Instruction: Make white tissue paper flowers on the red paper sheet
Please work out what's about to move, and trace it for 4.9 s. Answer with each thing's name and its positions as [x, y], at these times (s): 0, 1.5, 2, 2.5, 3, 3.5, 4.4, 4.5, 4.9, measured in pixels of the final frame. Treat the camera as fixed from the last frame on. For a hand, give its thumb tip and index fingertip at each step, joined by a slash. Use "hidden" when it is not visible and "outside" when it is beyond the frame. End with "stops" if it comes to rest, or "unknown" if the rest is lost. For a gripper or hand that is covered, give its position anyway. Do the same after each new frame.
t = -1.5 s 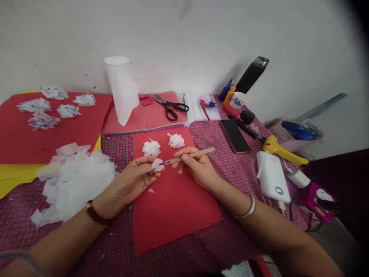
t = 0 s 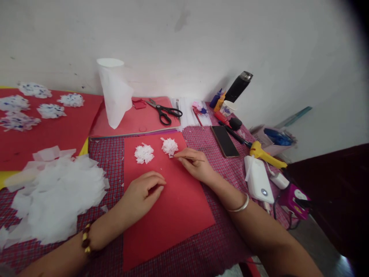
wooden craft stick with metal tip: [189, 158] [182, 166] [183, 161] [184, 161] [184, 161] [185, 162] [183, 162] [185, 164] [182, 167]
small white tissue piece: hidden hidden hidden hidden [124, 174] [152, 169] [154, 172] [155, 171] [157, 178]
left hand: [160, 185]/[166, 187] [158, 189]/[165, 191] [47, 238]/[54, 235] [57, 230]/[61, 233] [125, 173]/[119, 174] [156, 172]/[155, 171] [156, 172]/[154, 170] [156, 172]/[155, 171] [153, 185]/[160, 181]
right hand: [181, 158]/[174, 158] [171, 165]/[169, 173] [171, 164]/[169, 171] [170, 165]/[168, 173] [174, 161]/[170, 164] [174, 163]/[169, 165] [172, 166]/[168, 164] [172, 166]/[166, 166] [171, 173]/[165, 173]

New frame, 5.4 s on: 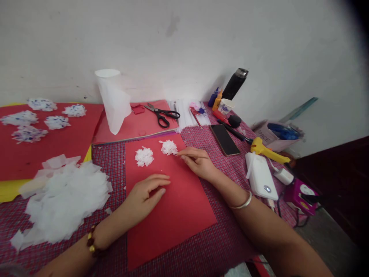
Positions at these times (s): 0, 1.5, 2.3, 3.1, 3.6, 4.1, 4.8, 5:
wooden craft stick with metal tip: [191, 156] [192, 139] [200, 141] [173, 158] [178, 163] stops
left hand: [164, 189]/[172, 185] [166, 203]/[173, 200] [53, 261]/[62, 254] [53, 196]/[53, 201] [53, 200]/[55, 199] [58, 197]/[60, 197] [95, 221]/[108, 209] [115, 216]/[114, 209]
right hand: [183, 156]/[176, 156] [186, 135]/[182, 145] [190, 138]/[188, 145] [162, 159]/[162, 168] [166, 164]/[165, 171] [170, 165]/[168, 172] [168, 166]/[167, 174] [168, 166]/[166, 175]

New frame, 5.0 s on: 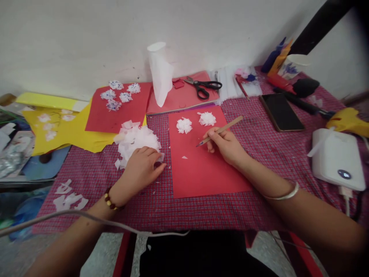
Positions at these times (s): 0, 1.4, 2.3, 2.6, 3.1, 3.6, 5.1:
wooden craft stick with metal tip: [220, 130] [221, 133] [218, 135] [221, 132] [218, 130] [218, 128] [223, 139]
small white tissue piece: [160, 157] [194, 138] [197, 143] [199, 131] [204, 126] [206, 125] hidden
left hand: [164, 163]/[163, 160] [197, 142]/[197, 140] [195, 148]/[200, 146] [198, 144]/[200, 136] [203, 157]/[211, 158] [203, 160]/[210, 158] [203, 159]/[207, 158]
right hand: [207, 130]/[205, 139] [211, 131]/[205, 134] [213, 133]/[205, 136] [212, 134]/[207, 133] [212, 134]/[202, 131] [212, 133]/[204, 130] [232, 123]/[232, 135]

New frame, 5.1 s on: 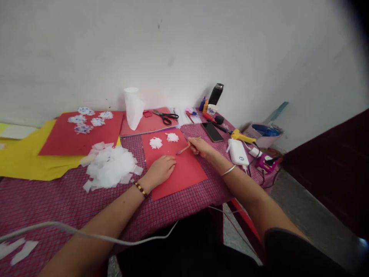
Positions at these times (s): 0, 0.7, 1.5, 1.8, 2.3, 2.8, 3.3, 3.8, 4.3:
wooden craft stick with metal tip: [186, 148] [181, 127] [200, 163] [210, 182] [203, 163] [181, 145] [188, 163] [187, 178] [195, 149]
left hand: [174, 165]/[177, 164] [142, 141]/[143, 149] [154, 150]/[151, 146] [155, 147]/[154, 144] [188, 193]/[187, 182] [188, 193]/[187, 183] [191, 193]/[189, 192] [192, 202]/[193, 194] [149, 178]/[153, 174]
right hand: [189, 138]/[190, 145] [168, 136]/[172, 145] [178, 189]/[188, 196] [215, 170]/[222, 184] [197, 157]/[192, 165] [176, 146]/[175, 150] [184, 164]/[184, 169] [188, 181]/[186, 187] [190, 153]/[186, 156]

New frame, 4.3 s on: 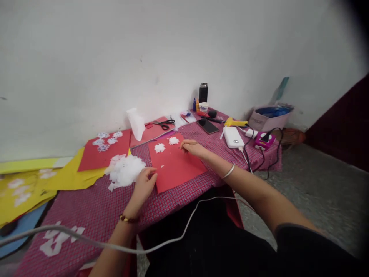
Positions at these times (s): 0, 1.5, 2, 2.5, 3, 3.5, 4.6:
wooden craft stick with metal tip: [188, 143] [195, 164] [201, 180] [188, 136] [190, 137] [189, 139] [187, 143]
left hand: [155, 174]/[159, 171] [187, 180]/[184, 185] [174, 167]/[173, 161] [174, 168]/[173, 162] stops
right hand: [185, 147]/[182, 150] [192, 166]/[189, 170] [196, 182]/[193, 186] [183, 134]/[183, 138] [185, 132]/[185, 140] [184, 131]/[185, 141] [186, 133]/[187, 138]

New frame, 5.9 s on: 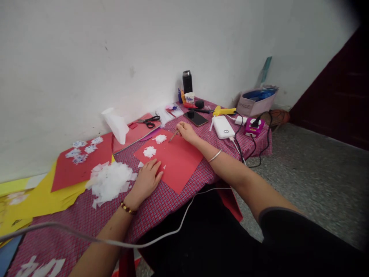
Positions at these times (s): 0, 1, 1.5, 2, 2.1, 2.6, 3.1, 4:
wooden craft stick with metal tip: [174, 135] [171, 138] [176, 136] [180, 137] [180, 137] [177, 150] [177, 132] [176, 137]
right hand: [177, 125]/[176, 130] [169, 141]/[164, 142] [173, 137]/[173, 141] [178, 138]/[178, 143] [179, 139]/[178, 144] [175, 152]/[176, 157] [174, 131]/[173, 135] [174, 133]/[173, 139]

